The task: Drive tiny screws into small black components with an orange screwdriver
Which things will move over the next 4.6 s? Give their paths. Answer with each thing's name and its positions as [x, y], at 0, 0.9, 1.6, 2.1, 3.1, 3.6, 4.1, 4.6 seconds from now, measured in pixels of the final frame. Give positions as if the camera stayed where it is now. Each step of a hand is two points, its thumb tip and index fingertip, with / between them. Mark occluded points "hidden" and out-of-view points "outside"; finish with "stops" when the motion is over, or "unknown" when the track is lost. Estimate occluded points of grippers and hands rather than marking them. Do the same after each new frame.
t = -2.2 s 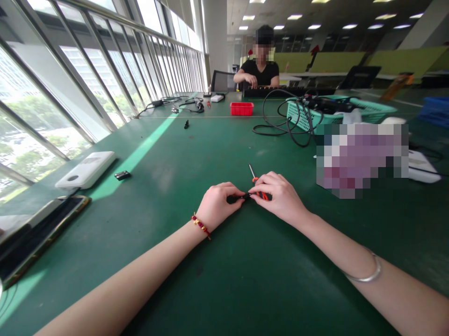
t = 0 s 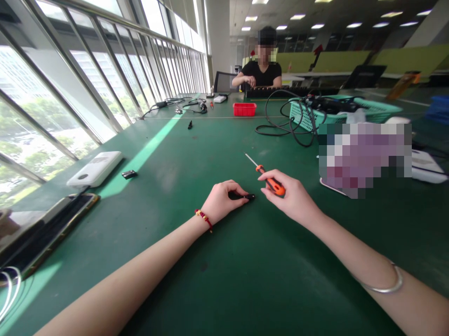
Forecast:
orange and black screwdriver: [269, 180] [256, 187] [280, 169] [287, 194] [266, 193] stops
right hand: [264, 191]/[260, 183] [254, 197]/[251, 195] [275, 178]/[271, 168] [279, 194]/[281, 193] [256, 199]/[255, 195] [256, 200]/[254, 198] stops

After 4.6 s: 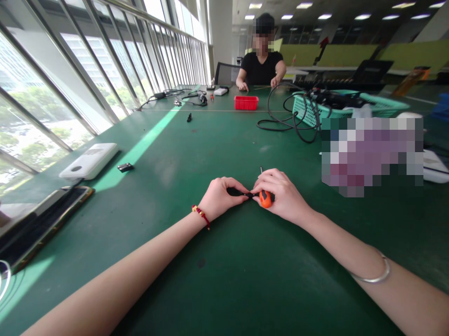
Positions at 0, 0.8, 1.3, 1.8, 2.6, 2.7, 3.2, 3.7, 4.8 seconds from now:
orange and black screwdriver: [265, 192] [295, 192] [290, 193] [288, 194] [282, 181] [286, 192] [286, 191] [286, 203] [284, 203]
right hand: [257, 196]/[254, 196] [284, 185]/[286, 195] [278, 187]/[280, 198] [275, 189]/[279, 197] [273, 194]/[284, 165] [272, 192]/[285, 164] [274, 193]/[284, 164] [270, 196]/[279, 170] [267, 200]/[270, 186]

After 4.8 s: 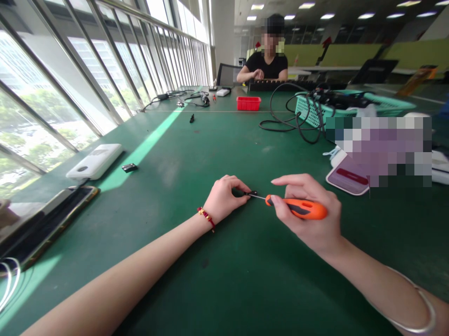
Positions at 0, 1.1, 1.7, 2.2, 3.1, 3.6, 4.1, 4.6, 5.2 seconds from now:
orange and black screwdriver: [289, 204] [287, 199] [283, 192] [285, 193] [288, 203] [286, 199] [284, 198] [282, 193] [285, 208]
right hand: [272, 201]/[275, 187] [276, 201]/[279, 179] [274, 200]/[281, 173] [277, 200]/[284, 174] [275, 200]/[278, 182] [275, 200]/[281, 176] [274, 203]/[276, 180] [275, 203]/[282, 172] [272, 206]/[285, 166]

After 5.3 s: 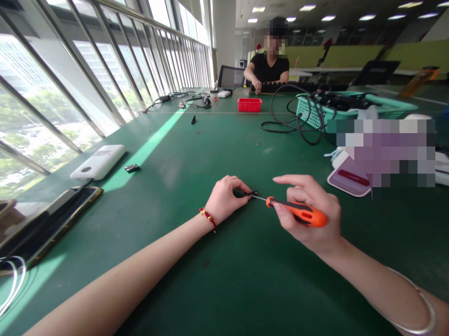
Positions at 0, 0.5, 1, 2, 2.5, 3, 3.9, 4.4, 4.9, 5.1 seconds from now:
orange and black screwdriver: [289, 208] [289, 207] [289, 210] [301, 196] [294, 182] [297, 185] [292, 182] [293, 187] [298, 199] [297, 199]
right hand: [275, 206]/[277, 183] [271, 204]/[273, 188] [269, 207]/[271, 187] [293, 186]/[294, 198] [288, 186]/[296, 170] [284, 187]/[298, 161] [283, 191]/[299, 164] [281, 191]/[299, 160] [280, 191]/[294, 164] [282, 191]/[285, 182]

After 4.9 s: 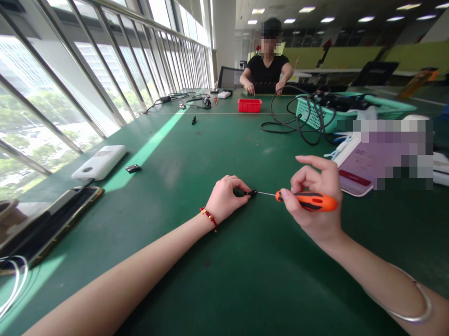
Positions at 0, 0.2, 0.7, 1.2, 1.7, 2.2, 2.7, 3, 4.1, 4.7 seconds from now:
orange and black screwdriver: [298, 199] [297, 198] [297, 198] [297, 198] [297, 198] [296, 198] [297, 199] [293, 197] [292, 187] [297, 199]
right hand: [280, 190]/[294, 164] [282, 191]/[285, 182] [282, 191]/[284, 180] [282, 191]/[284, 180] [282, 192]/[284, 182] [281, 191]/[282, 183] [281, 192]/[283, 183] [278, 194]/[295, 162] [279, 194]/[295, 164] [278, 192]/[287, 170]

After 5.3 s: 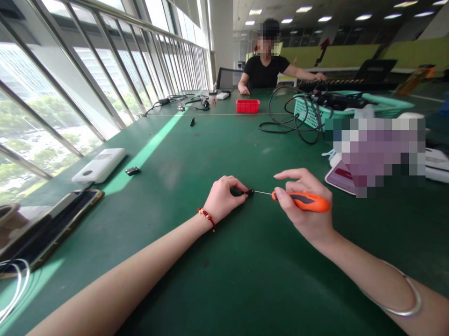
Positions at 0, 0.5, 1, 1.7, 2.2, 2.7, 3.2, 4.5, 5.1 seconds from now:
orange and black screwdriver: [293, 198] [292, 199] [286, 192] [293, 196] [292, 198] [291, 196] [271, 185] [264, 183] [264, 183]
right hand: [273, 192]/[277, 179] [274, 192]/[283, 169] [274, 192]/[287, 166] [274, 188]/[278, 180] [277, 191]/[284, 171] [278, 191]/[277, 184] [264, 191]/[259, 188] [256, 196]/[255, 191] [258, 194]/[255, 192]

